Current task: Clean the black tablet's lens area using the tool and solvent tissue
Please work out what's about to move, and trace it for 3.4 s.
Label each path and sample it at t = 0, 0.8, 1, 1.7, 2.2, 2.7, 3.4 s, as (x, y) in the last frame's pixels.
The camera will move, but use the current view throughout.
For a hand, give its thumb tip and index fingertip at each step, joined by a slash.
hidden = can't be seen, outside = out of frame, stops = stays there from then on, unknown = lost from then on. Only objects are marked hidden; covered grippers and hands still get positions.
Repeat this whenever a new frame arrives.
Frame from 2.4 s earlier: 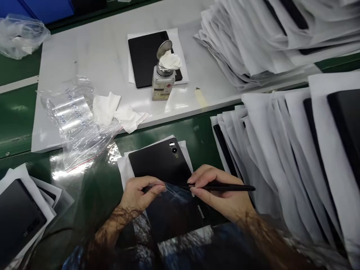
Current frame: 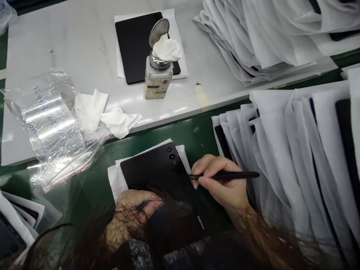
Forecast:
black tweezers: (225, 175) (225, 196) (230, 202) (209, 157) (209, 158) (195, 176) (193, 166)
right hand: (192, 173)/(203, 177) (188, 201)/(207, 201) (191, 208)/(213, 209) (184, 156)/(193, 158) (182, 154)/(187, 157) (185, 160)/(169, 160) (187, 152)/(168, 150)

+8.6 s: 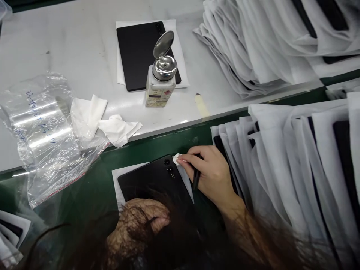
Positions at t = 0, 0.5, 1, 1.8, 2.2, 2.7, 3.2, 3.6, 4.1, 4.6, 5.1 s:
small white tissue wad: (177, 159) (172, 155) (177, 161) (180, 140) (161, 62) (171, 60) stops
black tweezers: (196, 174) (192, 169) (197, 173) (200, 152) (179, 68) (240, 227) (232, 217) (239, 223) (211, 169) (205, 167) (205, 167)
clear plastic film sheet: hidden hidden hidden (171, 243) (166, 241) (159, 238) (161, 239) (161, 240) (160, 235) (161, 230) (161, 231)
right hand: (182, 155)/(176, 160) (175, 151)/(170, 156) (180, 156)/(176, 160) (182, 138)/(178, 142) (160, 52)/(162, 58) (191, 215)/(193, 208) (187, 224)/(202, 219) (191, 226)/(210, 225) (181, 160)/(194, 166) (174, 159)/(186, 166) (173, 158)/(186, 166)

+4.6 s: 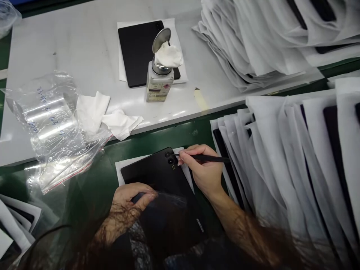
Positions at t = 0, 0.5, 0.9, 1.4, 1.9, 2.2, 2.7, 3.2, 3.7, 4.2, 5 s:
black tweezers: (204, 157) (203, 158) (203, 158) (181, 215) (194, 204) (203, 196) (201, 196) (221, 178) (206, 165) (206, 165) (190, 183)
clear plastic film sheet: (162, 215) (162, 216) (163, 216) (153, 226) (162, 222) (163, 220) (162, 220) (162, 222) (163, 219) stops
right hand: (174, 151)/(186, 157) (173, 150)/(186, 158) (175, 151)/(183, 156) (160, 206)/(154, 181) unknown

